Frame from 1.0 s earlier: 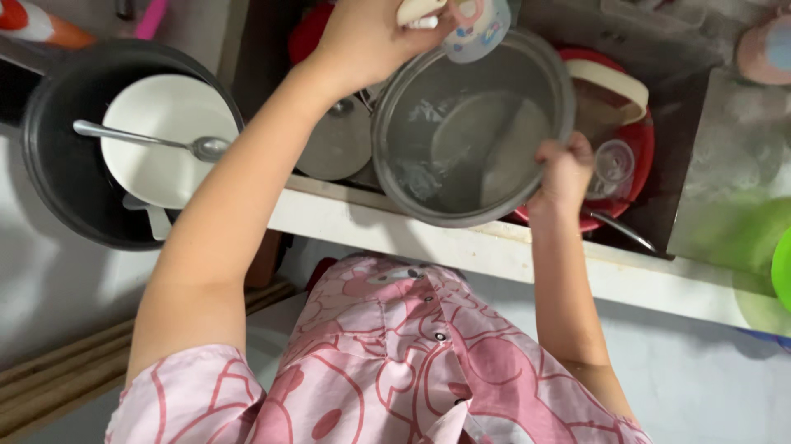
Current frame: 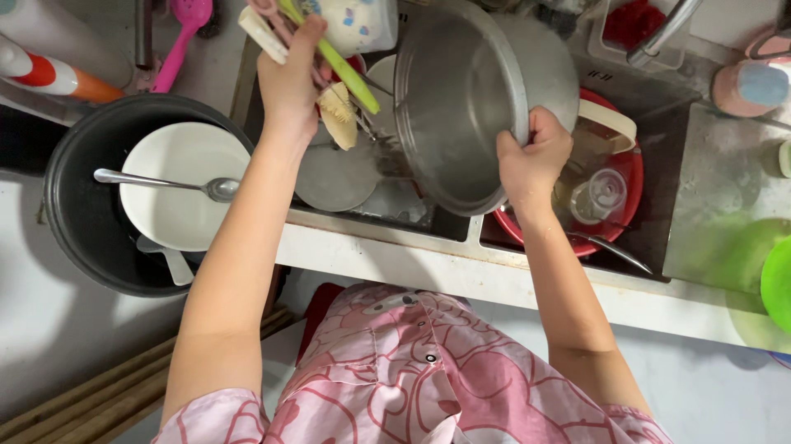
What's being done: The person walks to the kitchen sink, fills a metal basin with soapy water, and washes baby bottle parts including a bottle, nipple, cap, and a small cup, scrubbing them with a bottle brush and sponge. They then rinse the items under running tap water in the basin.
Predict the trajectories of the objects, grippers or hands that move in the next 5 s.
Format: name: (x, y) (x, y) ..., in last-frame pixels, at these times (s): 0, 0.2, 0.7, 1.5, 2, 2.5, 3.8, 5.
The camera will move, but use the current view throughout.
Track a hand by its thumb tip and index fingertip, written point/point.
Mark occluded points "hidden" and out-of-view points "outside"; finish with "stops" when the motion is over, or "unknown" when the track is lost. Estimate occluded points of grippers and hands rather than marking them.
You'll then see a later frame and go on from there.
grey metal basin: (482, 105) (499, 96) (515, 92) (502, 146) (506, 127) (502, 132) (507, 122) (497, 119)
bunch of bottle brushes: (316, 68) (314, 85) (328, 122) (496, 147) (515, 137) (506, 141) (591, 121) (505, 132)
small patterned plastic cup: (356, 21) (342, 28) (346, 58) (511, 121) (531, 107) (536, 124) stops
left hand: (315, 23)/(317, 33) (299, 40)/(306, 47) (297, 76)/(307, 81) (484, 136)/(477, 126) (514, 141)/(516, 141) (504, 153)/(506, 154) (582, 108)/(570, 100) (517, 80)/(488, 76)
right hand: (511, 134)/(523, 142) (518, 143)/(535, 152) (517, 181)/(540, 197) (570, 194)/(582, 185) (579, 154)/(576, 149) outside (589, 135)/(602, 109) (580, 130)/(593, 106)

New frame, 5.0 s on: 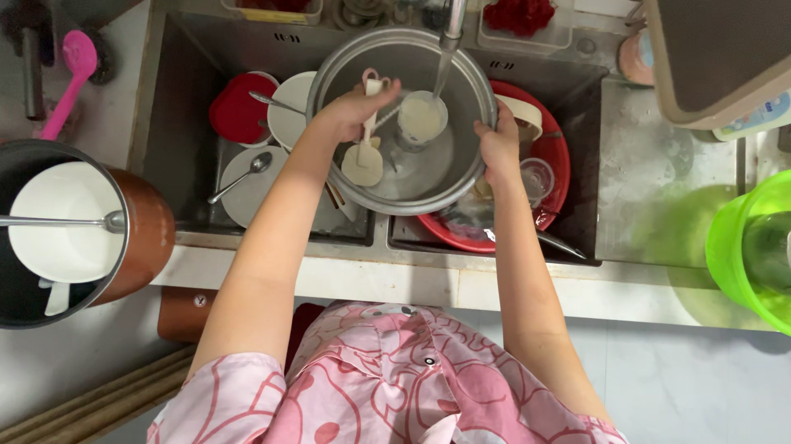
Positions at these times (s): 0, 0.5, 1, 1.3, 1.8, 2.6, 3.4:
left hand: (398, 82)/(383, 82) (373, 97)/(369, 97) (455, 56)/(454, 49) (418, 53)/(415, 65) (397, 107)/(394, 106) (453, 52)/(450, 53) (451, 99)/(452, 98)
right hand: (476, 121)/(487, 96) (475, 122)/(485, 97) (475, 122)/(485, 96) (474, 123)/(485, 98) (474, 124)/(486, 98) (470, 117)/(481, 90) (461, 118)/(469, 94)

